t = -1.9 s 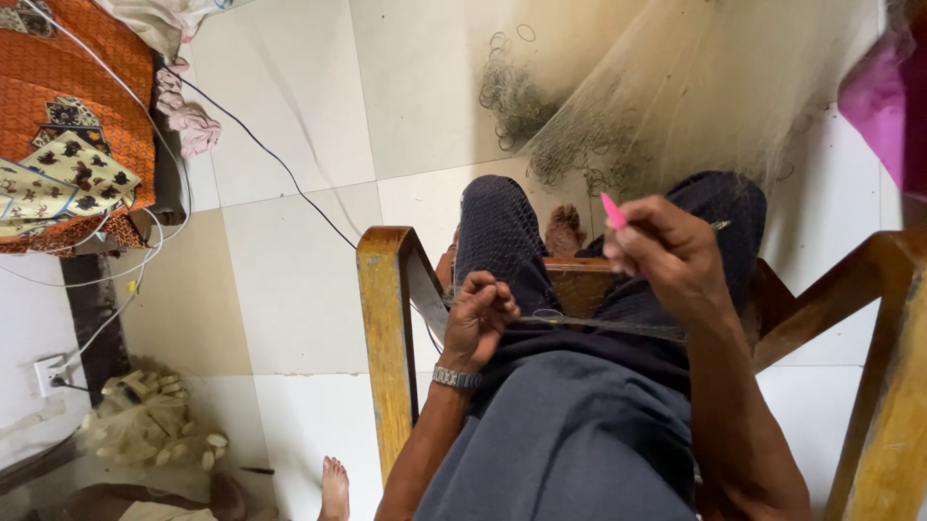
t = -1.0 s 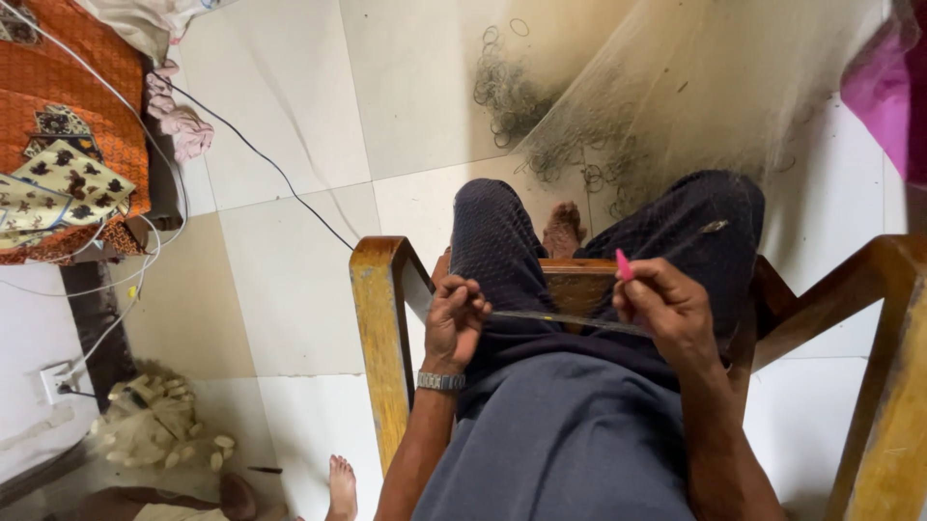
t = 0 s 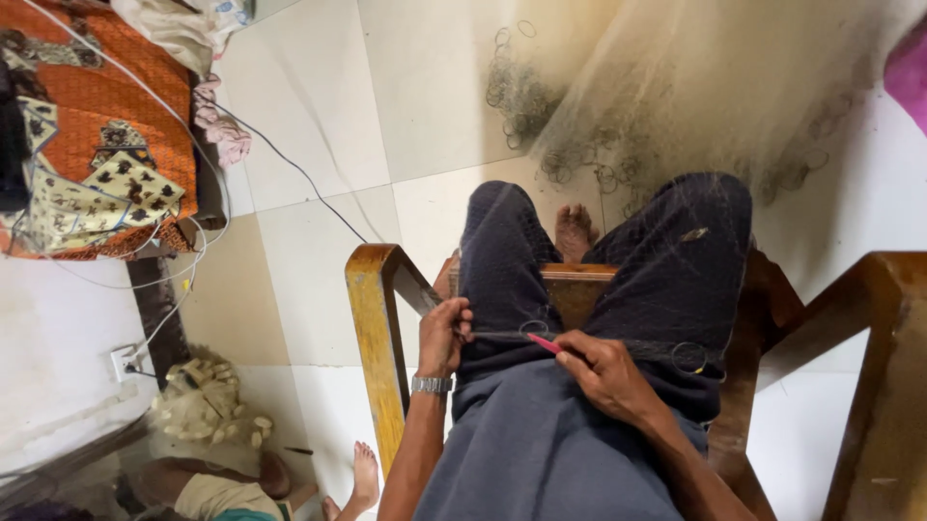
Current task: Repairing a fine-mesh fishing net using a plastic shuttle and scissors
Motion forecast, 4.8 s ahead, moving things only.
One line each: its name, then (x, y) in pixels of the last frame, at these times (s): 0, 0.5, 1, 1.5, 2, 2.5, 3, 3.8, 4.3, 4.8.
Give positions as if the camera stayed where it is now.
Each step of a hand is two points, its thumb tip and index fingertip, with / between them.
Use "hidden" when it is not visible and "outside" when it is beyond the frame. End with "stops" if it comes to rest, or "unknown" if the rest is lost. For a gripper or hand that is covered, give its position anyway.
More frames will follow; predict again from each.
pink plastic netting shuttle: (549, 346) (548, 362) (570, 355) (559, 336) (545, 332) (377, 358) (373, 349) (383, 329) (464, 337) (520, 304)
fine-mesh fishing net: (681, 123) (683, 108) (708, 122) (676, 120) (576, 138) (607, 131) (613, 131) (614, 133) (586, 139) (567, 136)
left hand: (456, 300)/(462, 299) (492, 301)/(475, 285) (510, 306)/(507, 312) (483, 314)/(485, 325) (453, 316)/(444, 296) (504, 316)/(507, 287) (518, 297)/(517, 273) (505, 264)/(493, 259) (507, 256)/(503, 256) (499, 252)/(495, 252)
right hand: (560, 354)/(550, 348) (557, 369)/(550, 368) (580, 362)/(571, 359) (560, 351)/(550, 347) (541, 337)/(533, 328) (402, 345)/(388, 342) (405, 345)/(388, 339) (413, 329)/(397, 322) (482, 337)/(473, 334) (536, 310)/(520, 301)

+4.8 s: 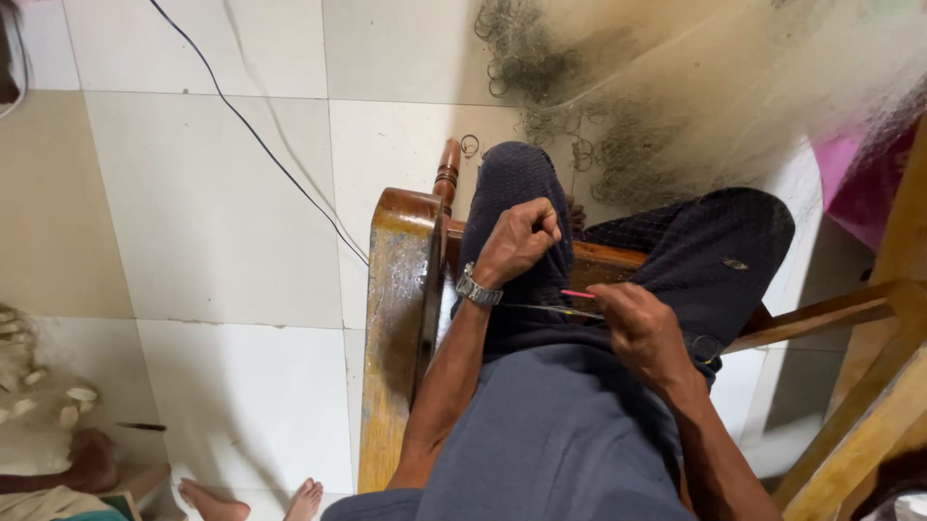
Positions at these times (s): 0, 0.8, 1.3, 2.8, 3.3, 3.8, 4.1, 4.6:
pink plastic netting shuttle: (582, 295) (648, 241) (662, 227) (634, 265) (562, 311) (497, 320) (506, 270) (540, 327)
fine-mesh fishing net: (688, 116) (679, 121) (693, 120) (706, 116) (708, 120) (716, 124) (707, 121) (707, 121)
left hand: (558, 232)/(554, 231) (553, 227)/(548, 223) (557, 236)/(551, 229) (547, 247)/(543, 243) (554, 324)/(554, 296) (501, 295)/(517, 295) (523, 281)/(529, 270) (543, 333)/(553, 328)
right hand: (600, 305)/(586, 292) (641, 257)/(634, 242) (652, 240)/(647, 227) (636, 280)/(630, 264) (571, 326)/(562, 314) (666, 333)/(665, 317) outside (722, 390)/(722, 374)

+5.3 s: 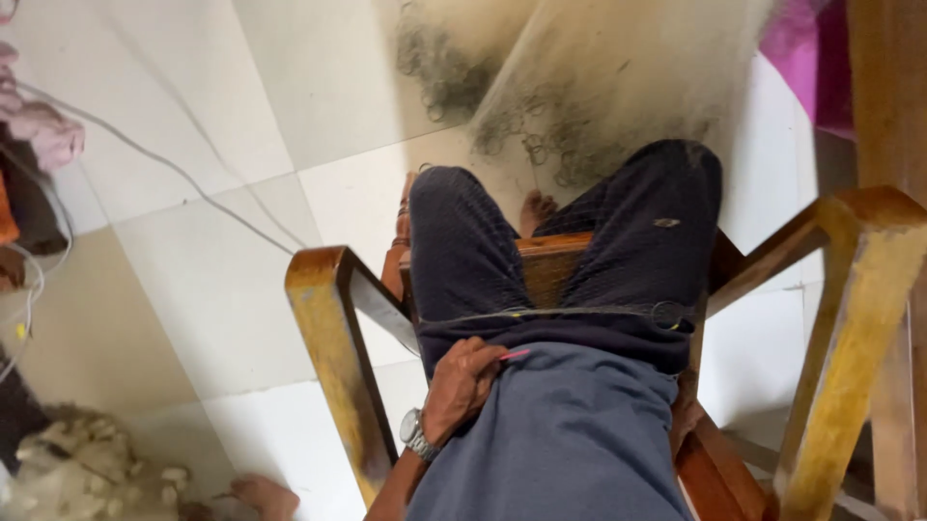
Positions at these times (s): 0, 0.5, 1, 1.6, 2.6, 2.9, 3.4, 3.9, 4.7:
pink plastic netting shuttle: (511, 356) (443, 279) (427, 235) (454, 213) (452, 218) stops
black-handled scissors: hidden hidden hidden (726, 436) (517, 343) (518, 336) (531, 347) (517, 327) (524, 325)
fine-mesh fishing net: (608, 94) (608, 94) (608, 94) (592, 113) (596, 129) (598, 126) (595, 121) (594, 121) (587, 125)
left hand: (498, 363)/(510, 354) (457, 279)/(459, 269) (442, 241)/(453, 233) (456, 232)/(473, 236) stops
right hand: (616, 425)/(633, 392) (637, 450)/(647, 420) (638, 473)/(642, 448) (716, 474)/(703, 439) (514, 380)/(520, 356) (511, 370)/(519, 348) (529, 392)/(536, 364) (512, 364)/(520, 340) (521, 361)/(522, 331)

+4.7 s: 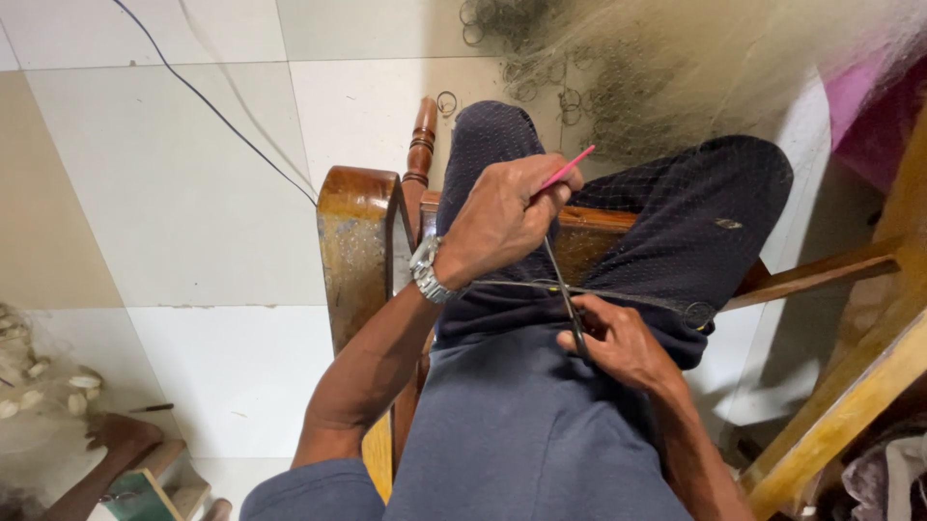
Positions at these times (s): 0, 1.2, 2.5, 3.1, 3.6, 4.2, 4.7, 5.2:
black-handled scissors: (566, 298) (592, 281) (562, 309) (554, 295) (544, 302) (526, 291) (527, 292) (535, 294)
fine-mesh fishing net: (674, 87) (649, 81) (645, 75) (642, 75) (641, 76) (643, 82) (644, 74) (648, 71)
right hand: (558, 336)/(561, 304) (613, 315)/(597, 272) (562, 333)/(546, 329) (578, 300)/(530, 305) (560, 307)/(519, 307) (525, 287)/(500, 284) (522, 295)/(507, 292) (535, 299)/(512, 295)

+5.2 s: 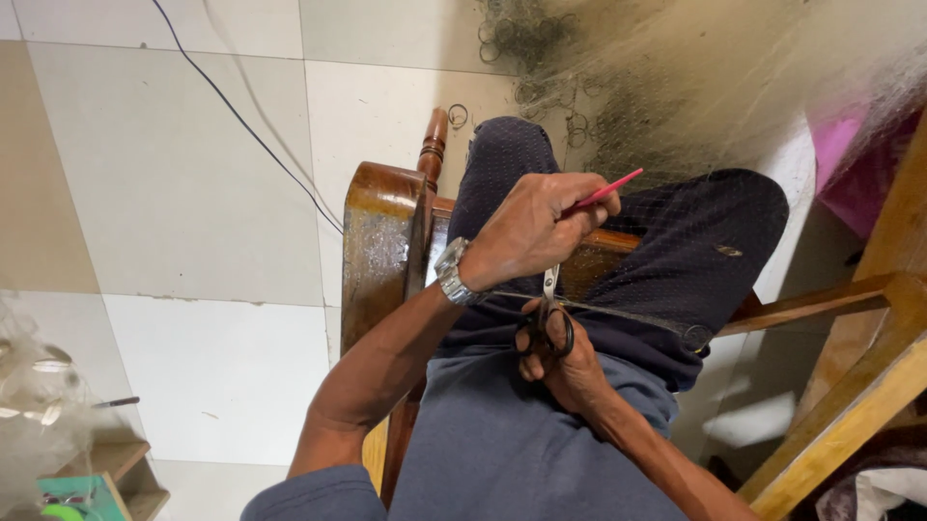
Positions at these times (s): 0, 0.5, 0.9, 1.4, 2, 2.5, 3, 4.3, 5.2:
pink plastic netting shuttle: (607, 190) (605, 191) (605, 194) (606, 196) (602, 195) (607, 197) (606, 199) (606, 198) (573, 175)
black-handled scissors: (549, 307) (557, 339) (552, 326) (550, 316) (555, 314) (547, 318) (547, 319) (555, 320) (712, 371)
fine-mesh fishing net: (678, 101) (652, 111) (654, 129) (659, 141) (665, 144) (662, 145) (645, 148) (656, 152) (912, 150)
left hand: (602, 209)/(613, 218) (600, 210)/(610, 215) (603, 217)/(613, 218) (602, 215)/(615, 223) (603, 217)/(612, 220) (604, 220)/(612, 229) (603, 218)/(612, 231) (601, 217)/(613, 230) (585, 200)/(605, 206)
right hand: (551, 312)/(525, 307) (542, 371)/(550, 348) (540, 362)/(559, 338) (546, 352)/(556, 317) (555, 355)/(562, 318) (528, 349)/(546, 330) (529, 338)/(541, 321) (535, 343)/(547, 327) (688, 381)/(715, 373)

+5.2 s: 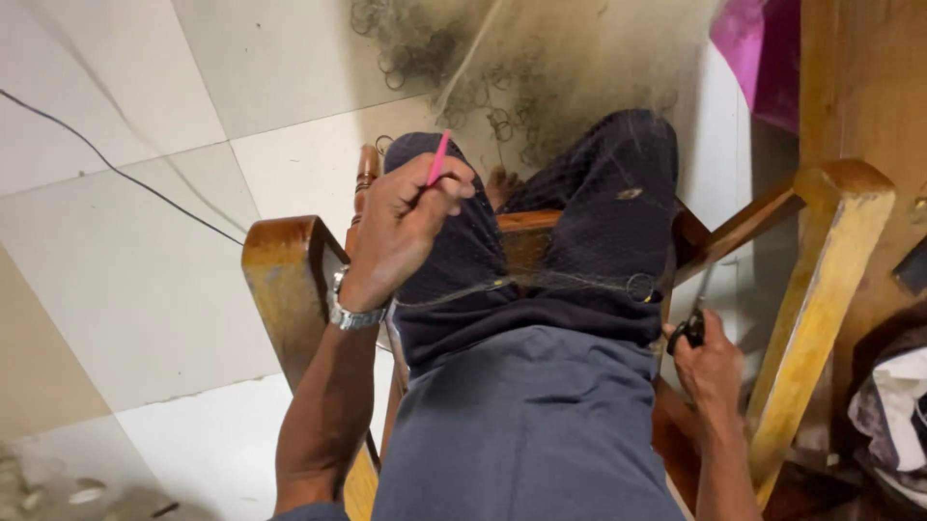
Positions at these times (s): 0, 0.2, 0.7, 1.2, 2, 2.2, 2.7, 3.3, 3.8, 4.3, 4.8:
pink plastic netting shuttle: (437, 162) (462, 180) (440, 299) (436, 285) (337, 269) (333, 312) (359, 340) (534, 307) (535, 274) (519, 268) (501, 274)
fine-mesh fishing net: (579, 72) (579, 72) (579, 72) (579, 72) (579, 72) (655, 73) (696, 74) (606, 98) (522, 146) (481, 145) (450, 159)
left hand: (458, 182)/(476, 182) (481, 190)/(499, 193) (444, 286)/(465, 272) (455, 277)/(461, 263) (497, 234)/(498, 234) (503, 247)/(505, 251) (488, 264)/(482, 260) (482, 252)/(476, 256) (472, 259)/(480, 262) (470, 248)/(478, 256) (457, 261)/(470, 266)
right hand: (674, 329)/(700, 314) (670, 339)/(687, 316) (664, 366)/(666, 351) (481, 308)/(463, 261) (383, 286)/(365, 265) (394, 319)/(372, 305) (407, 339)/(398, 333) (550, 332)/(540, 316) (562, 291)/(557, 284) (546, 281)/(540, 274) (534, 275)/(515, 274)

